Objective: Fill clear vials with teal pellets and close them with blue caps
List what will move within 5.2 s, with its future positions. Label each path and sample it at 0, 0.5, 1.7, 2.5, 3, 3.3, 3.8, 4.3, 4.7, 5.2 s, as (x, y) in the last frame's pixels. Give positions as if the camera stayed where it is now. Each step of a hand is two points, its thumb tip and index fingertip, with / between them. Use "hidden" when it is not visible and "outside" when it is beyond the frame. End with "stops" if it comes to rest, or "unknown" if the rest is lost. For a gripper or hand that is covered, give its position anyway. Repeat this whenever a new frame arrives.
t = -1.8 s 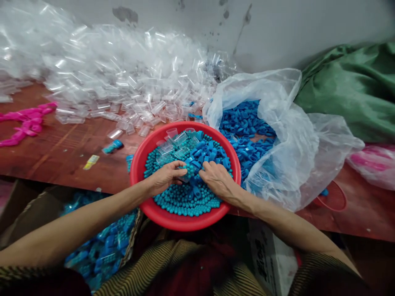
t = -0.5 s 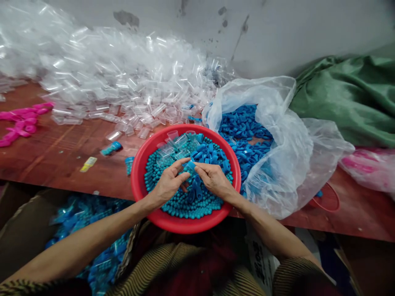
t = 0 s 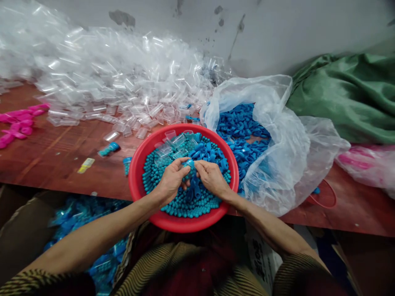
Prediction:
clear vial of teal pellets with blue cap: (188, 168) (189, 171) (189, 173) (190, 170) (124, 157) (113, 162) (93, 170) stops
left hand: (194, 167)/(191, 161) (195, 173)/(192, 163) (200, 175)/(197, 167) (197, 169)/(193, 161) (130, 157)/(128, 147) (131, 159)/(128, 156) (177, 167)/(170, 164) (182, 179)/(181, 179) (196, 170)/(193, 171) (196, 170)/(189, 170)
right hand: (196, 164)/(195, 176) (195, 173)/(191, 179) (184, 197)/(187, 159) (187, 190)/(195, 149) (196, 186)/(191, 175) (183, 181)/(185, 179) (183, 181)/(180, 178) (194, 182)/(193, 188) (205, 176)/(206, 173) (201, 162)/(196, 158)

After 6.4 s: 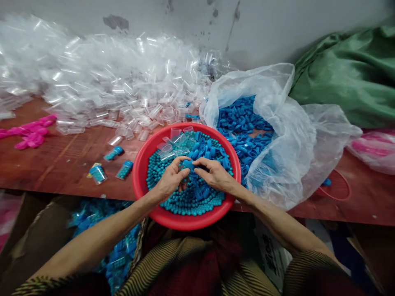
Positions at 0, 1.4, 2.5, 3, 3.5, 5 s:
clear vial of teal pellets with blue cap: (187, 168) (185, 168) (121, 165) stops
clear vial of teal pellets with blue cap: hidden hidden hidden hidden (188, 162) (193, 169)
left hand: (194, 169)/(191, 161) (188, 169)/(188, 163) (170, 156)/(173, 155) (183, 173)/(182, 174) (196, 167)/(192, 168) (198, 173)/(195, 163)
right hand: (197, 170)/(192, 169) (180, 187)/(183, 160) (192, 175)/(191, 174) (202, 170)/(200, 167) (205, 170)/(201, 167) (196, 163)/(201, 167)

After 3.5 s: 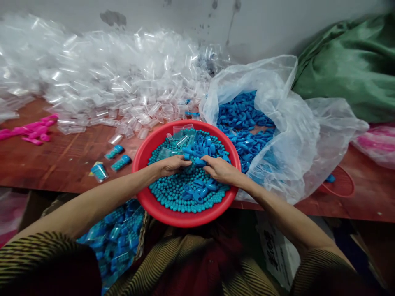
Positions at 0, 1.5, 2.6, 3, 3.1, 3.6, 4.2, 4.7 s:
clear vial of teal pellets with blue cap: (186, 160) (192, 167) (187, 165) (187, 165) (187, 166) (190, 170) stops
left hand: (195, 165)/(191, 166) (196, 171)/(193, 160) (192, 165)/(189, 157) (192, 168)/(191, 159) (192, 170)/(191, 162) (193, 175)/(194, 157) (195, 171)/(193, 158) (195, 171)/(192, 164)
right hand: (203, 168)/(200, 165) (195, 160)/(199, 165) (198, 166)/(197, 159) (195, 163)/(198, 152) (197, 165)/(193, 154) (188, 178)/(186, 166) (182, 187)/(190, 153) (182, 191)/(185, 161)

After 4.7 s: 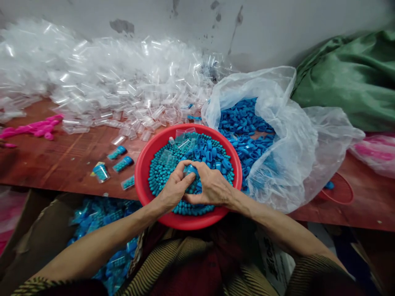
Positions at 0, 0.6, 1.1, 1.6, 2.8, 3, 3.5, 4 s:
clear vial of teal pellets with blue cap: (190, 173) (182, 168) (152, 171) (121, 174) stops
clear vial of teal pellets with blue cap: hidden hidden hidden hidden (191, 170) (188, 171) (185, 177) (186, 174)
left hand: (198, 173)/(195, 166) (183, 168)/(182, 161) (146, 160)/(147, 155) (178, 177)/(179, 171) (194, 168)/(193, 165) (191, 170)/(190, 167) (189, 177)/(189, 174) (191, 177)/(188, 173)
right hand: (185, 193)/(188, 163) (183, 190)/(184, 158) (186, 172)/(184, 171) (188, 175)/(188, 170) (204, 159)/(202, 159) (206, 162)/(203, 163) (199, 169)/(199, 174) (192, 165)/(191, 166)

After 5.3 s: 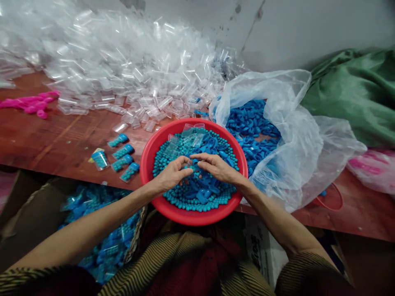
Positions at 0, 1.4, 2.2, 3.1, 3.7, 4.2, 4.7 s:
clear vial of teal pellets with blue cap: (193, 169) (194, 167) (194, 163) (197, 167) (193, 169) (192, 174) (126, 145)
left hand: (196, 170)/(192, 165) (202, 171)/(202, 159) (201, 169)/(198, 158) (209, 166)/(205, 159) (205, 164)/(202, 163) (198, 161)/(196, 162) (133, 141)/(132, 135)
right hand: (198, 162)/(190, 157) (203, 168)/(198, 168) (204, 162)/(198, 154) (193, 185)/(195, 157) (190, 189)/(193, 158) (188, 191)/(190, 160) (190, 180)/(185, 172)

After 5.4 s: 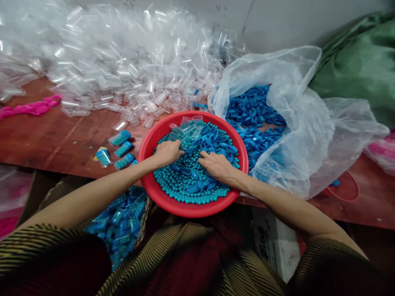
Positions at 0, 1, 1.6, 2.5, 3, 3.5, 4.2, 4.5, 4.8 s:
left hand: (183, 152)/(178, 147) (206, 161)/(205, 161) (195, 163)/(191, 161) (180, 173)/(182, 172) (201, 161)/(200, 160) (198, 156)/(194, 154) (199, 159)/(194, 158) (202, 160)/(200, 156) (202, 160)/(198, 149)
right hand: (205, 162)/(202, 165) (221, 152)/(210, 144) (209, 160)/(204, 160) (206, 160)/(204, 157) (210, 154)/(207, 150) (213, 149)/(209, 142) (207, 155)/(202, 146) (204, 157)/(199, 157) (204, 156)/(202, 158)

